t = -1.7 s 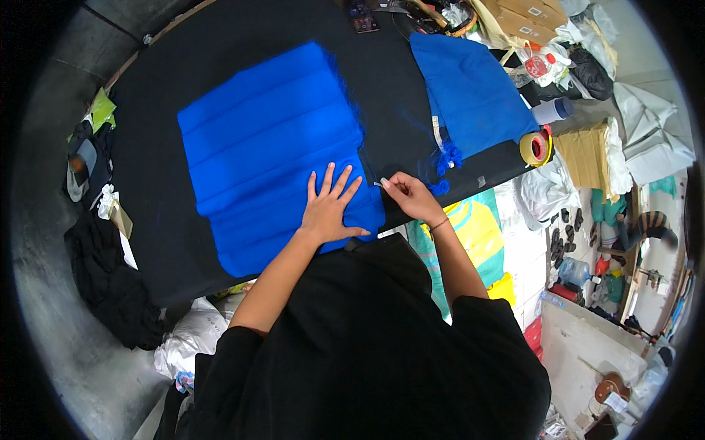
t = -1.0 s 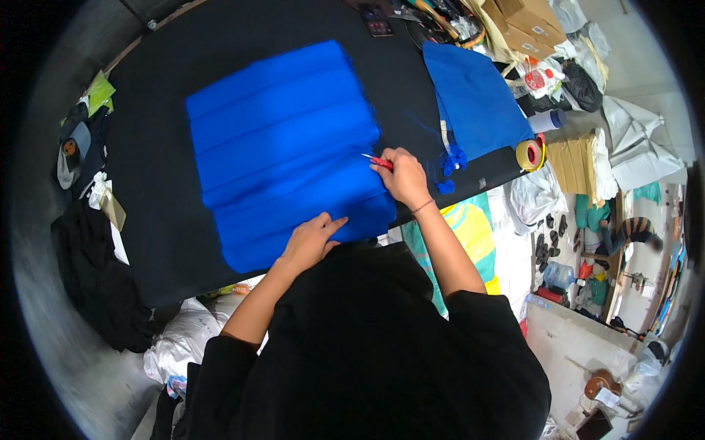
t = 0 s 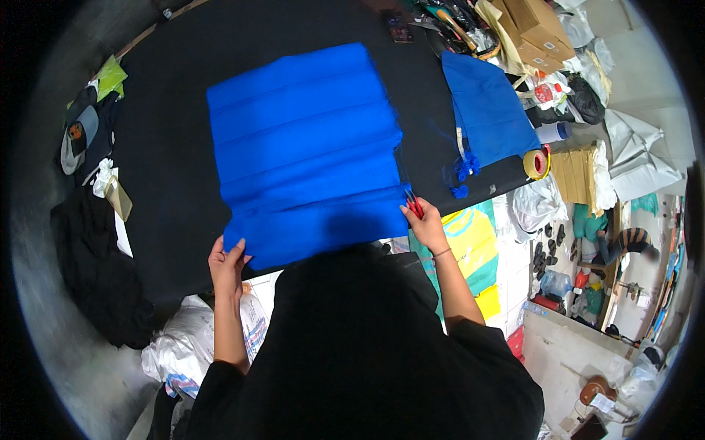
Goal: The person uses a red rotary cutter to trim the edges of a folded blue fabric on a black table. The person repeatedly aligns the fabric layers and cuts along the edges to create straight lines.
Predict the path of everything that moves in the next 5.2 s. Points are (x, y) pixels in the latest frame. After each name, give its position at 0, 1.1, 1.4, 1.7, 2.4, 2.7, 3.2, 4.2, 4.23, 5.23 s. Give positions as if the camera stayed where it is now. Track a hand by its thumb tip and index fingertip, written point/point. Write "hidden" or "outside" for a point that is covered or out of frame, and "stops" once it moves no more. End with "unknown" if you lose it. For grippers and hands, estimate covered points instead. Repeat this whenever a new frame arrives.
red thread snips: (414, 205) (434, 191) (424, 191) (426, 190) (392, 227) (385, 242) (386, 215) (413, 178) stops
left hand: (240, 241)/(237, 233) (247, 236)/(241, 238) (254, 237)/(248, 235) (253, 241)/(246, 239) (283, 323)/(284, 317) (288, 324)/(288, 313) (298, 304)/(300, 296) (349, 269)/(347, 255) (350, 269)/(348, 255) (324, 267)/(310, 261)
right hand: (404, 208)/(410, 211) (419, 198)/(424, 197) (411, 197)/(419, 198) (415, 194)/(425, 199) (377, 231)/(388, 231) (381, 258)/(379, 251) (380, 219)/(378, 218) (369, 265)/(367, 259) (368, 264)/(366, 258) (370, 252)/(369, 247)

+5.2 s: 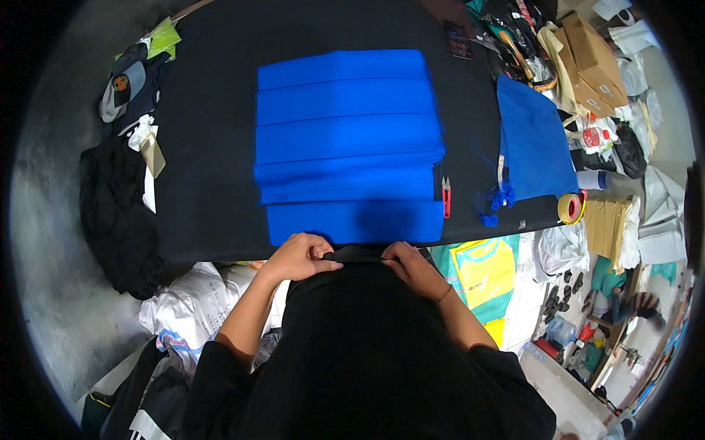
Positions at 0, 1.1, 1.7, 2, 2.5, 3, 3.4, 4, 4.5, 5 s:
left hand: (339, 267)/(327, 257) (325, 273)/(321, 264) (295, 294)/(302, 280) (294, 282)/(298, 275) (312, 275)/(314, 272) (308, 263)/(307, 258) (294, 276)/(301, 269) (277, 260)/(278, 254) (285, 221)/(277, 202) (273, 207)/(259, 192)
right hand: (387, 262)/(388, 256) (406, 276)/(408, 271) (348, 257)/(338, 249) (364, 257)/(359, 251) (404, 282)/(399, 265) (390, 275)/(390, 265) (388, 283)/(388, 273) (451, 219)/(452, 218) (436, 217)/(446, 214) (446, 209)/(447, 204)

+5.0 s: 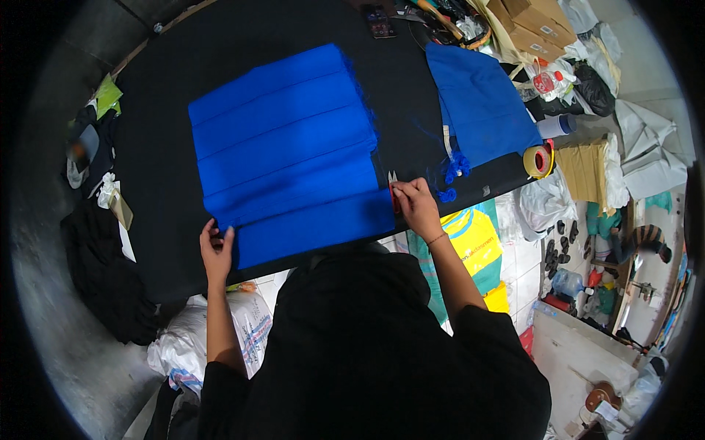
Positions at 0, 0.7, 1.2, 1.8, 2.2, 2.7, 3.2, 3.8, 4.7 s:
red thread snips: (394, 191) (394, 191) (394, 191) (394, 191) (394, 191) (394, 191) (404, 176) (379, 162) (390, 156)
left hand: (234, 232)/(219, 221) (209, 209)/(210, 215) (204, 216)/(203, 206) (234, 262)/(230, 251) (266, 229)/(259, 220) (381, 179)/(378, 176) (380, 183)/(379, 179) (381, 183)/(381, 180) (360, 141)/(349, 146)
right hand: (398, 194)/(399, 189) (360, 156)/(372, 154) (381, 154)/(382, 160) (391, 202)/(396, 206) (376, 184)/(385, 183) (390, 192)/(396, 189) (399, 181)/(407, 171) (382, 167)/(381, 157) (370, 157)/(375, 159)

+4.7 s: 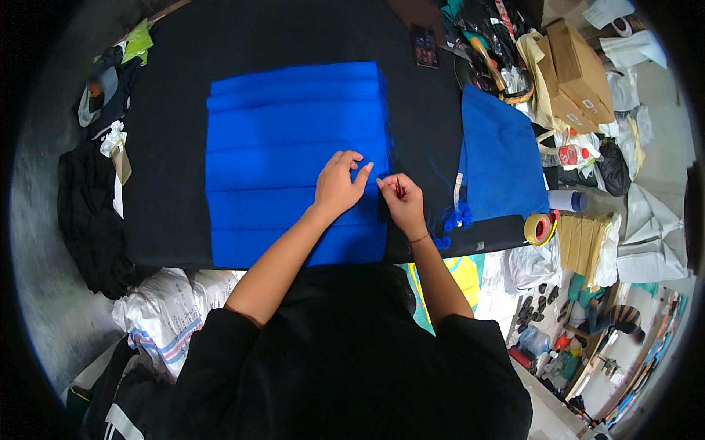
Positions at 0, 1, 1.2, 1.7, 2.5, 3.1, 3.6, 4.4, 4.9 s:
red thread snips: (398, 190) (383, 146) (391, 147) (427, 174) stops
left hand: (372, 167)/(360, 169) (377, 168)/(372, 167) (379, 177)/(377, 172) (272, 193)/(252, 171) unknown
right hand: (378, 185)/(382, 187) (385, 152)/(385, 142) (393, 153)/(394, 144) (381, 181)/(394, 174) (469, 180)/(467, 185) (421, 198)/(419, 206) (477, 181)/(470, 190) (457, 206)/(463, 207) (452, 194)/(454, 190)

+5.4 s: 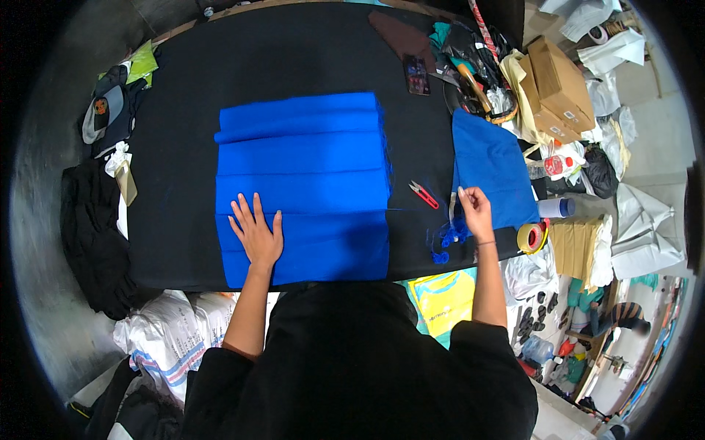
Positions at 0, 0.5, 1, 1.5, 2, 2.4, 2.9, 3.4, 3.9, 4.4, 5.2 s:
right hand: (448, 198)/(450, 201) (440, 193)/(438, 198) (402, 210)/(400, 213) (405, 227)/(410, 225) (429, 229)/(436, 220) (455, 191)/(451, 196) (400, 215)/(396, 217) (438, 225)/(444, 219) (422, 197)/(420, 206) (453, 216)/(458, 214) (467, 182)/(465, 193)

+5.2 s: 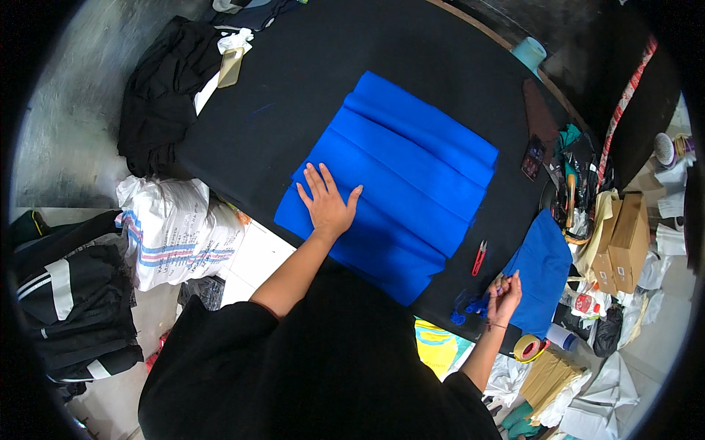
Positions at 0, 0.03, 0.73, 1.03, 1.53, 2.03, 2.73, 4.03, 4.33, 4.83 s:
right hand: (519, 273)/(511, 281) (522, 275)/(514, 283) (463, 306)/(477, 298) (463, 267)/(460, 274) (441, 248)/(448, 257) (423, 245)/(439, 250) (422, 245)/(436, 252) (462, 251)/(458, 264) (465, 253)/(462, 265) (532, 277)/(523, 284)

